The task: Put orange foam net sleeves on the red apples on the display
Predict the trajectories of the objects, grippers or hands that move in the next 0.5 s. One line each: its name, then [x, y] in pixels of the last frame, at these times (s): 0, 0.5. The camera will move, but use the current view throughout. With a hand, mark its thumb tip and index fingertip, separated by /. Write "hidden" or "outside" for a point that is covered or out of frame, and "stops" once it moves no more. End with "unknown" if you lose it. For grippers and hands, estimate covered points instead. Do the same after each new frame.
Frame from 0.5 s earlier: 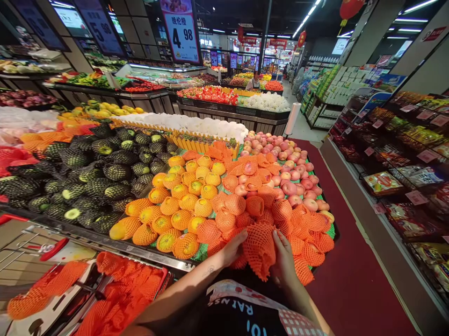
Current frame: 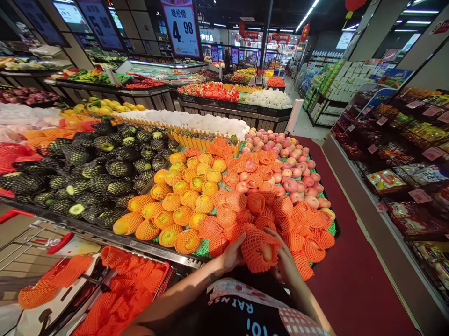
orange foam net sleeve: [258, 250] [272, 256]
red apple: [262, 251] [272, 256]
left hand: [246, 231]/[260, 239] [265, 255]/[265, 240]

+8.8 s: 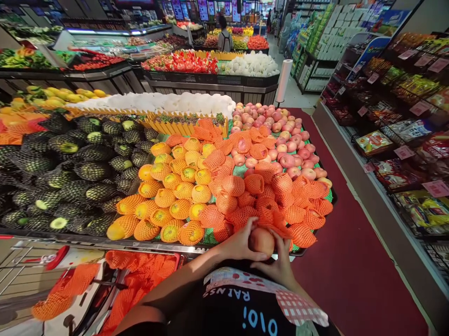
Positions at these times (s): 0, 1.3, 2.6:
red apple: [262, 242] [250, 199] [252, 204]
orange foam net sleeve: [270, 222] [257, 242] [252, 203]
left hand: [266, 261]/[262, 220] [268, 230]/[263, 222] [242, 200]/[246, 197]
right hand: [251, 263]/[270, 231] [267, 227]/[267, 225] [260, 194]/[258, 196]

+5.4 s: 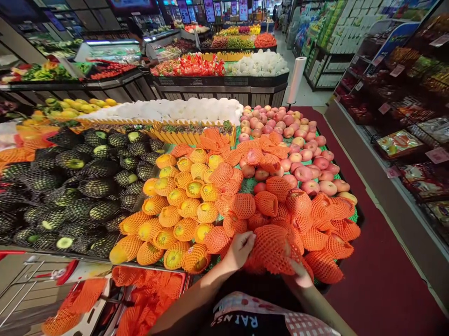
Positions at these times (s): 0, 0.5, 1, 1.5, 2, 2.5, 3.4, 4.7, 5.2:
red apple: [270, 249] [277, 261] [243, 175] [253, 156] stops
orange foam net sleeve: [270, 249] [275, 262] [243, 175] [252, 153] stops
red apple: hidden hidden hidden [260, 187] hidden hidden [264, 224] stops
left hand: [256, 234]/[251, 249] [271, 288]/[279, 237] [252, 192]/[243, 164] [249, 192]/[258, 183] [261, 194]/[270, 188] unknown
right hand: [285, 263]/[277, 247] [280, 275]/[279, 238] [311, 272]/[287, 239] [316, 277]/[290, 243] [318, 280]/[292, 252] [312, 288]/[284, 260] [312, 294]/[280, 271] [303, 263]/[284, 247] [299, 255]/[281, 241]

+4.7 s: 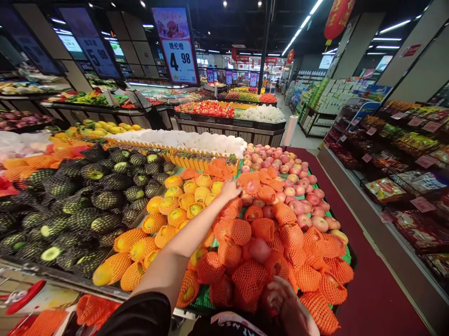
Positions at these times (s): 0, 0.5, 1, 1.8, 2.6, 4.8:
red apple: [259, 249] [259, 249] [259, 249] [259, 249] [262, 260] [264, 311]
orange foam net sleeve: hidden [225, 173] [276, 323] [270, 332] [262, 256] [265, 312]
left hand: [241, 189]/[239, 189] [233, 182]/[230, 184] [266, 291]/[265, 295] [254, 316]/[252, 300] [253, 249]/[257, 249] [257, 283]/[262, 291]
right hand: [294, 296]/[276, 279] [290, 286]/[273, 271] [269, 305]/[261, 288] [284, 300]/[280, 301] [266, 254]/[261, 248] unknown

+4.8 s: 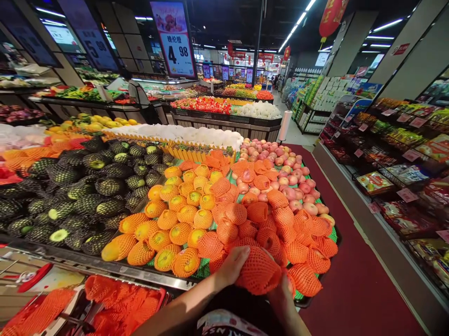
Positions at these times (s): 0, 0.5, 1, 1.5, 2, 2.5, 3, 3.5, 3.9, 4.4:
red apple: [257, 271] [261, 269] [252, 254] [206, 201] [221, 187] stops
orange foam net sleeve: [257, 271] [261, 269] [252, 253] [206, 202] [221, 187] stops
apple in orange foam net: [236, 213] [236, 213] [236, 213] [230, 214] [272, 229] [332, 250] [286, 226] [255, 209] [247, 204] [248, 201]
red apple: hidden hidden hidden hidden [238, 212] [240, 212] [232, 194] [181, 214] [202, 227] [212, 220]
left hand: [251, 249]/[256, 259] [257, 243]/[257, 245] [250, 277]/[250, 233] [218, 206]/[199, 192] [238, 198]/[245, 189] [239, 216]/[246, 205] [232, 208]/[235, 189] [185, 228]/[181, 199] [212, 241]/[204, 216] [209, 233]/[216, 211]

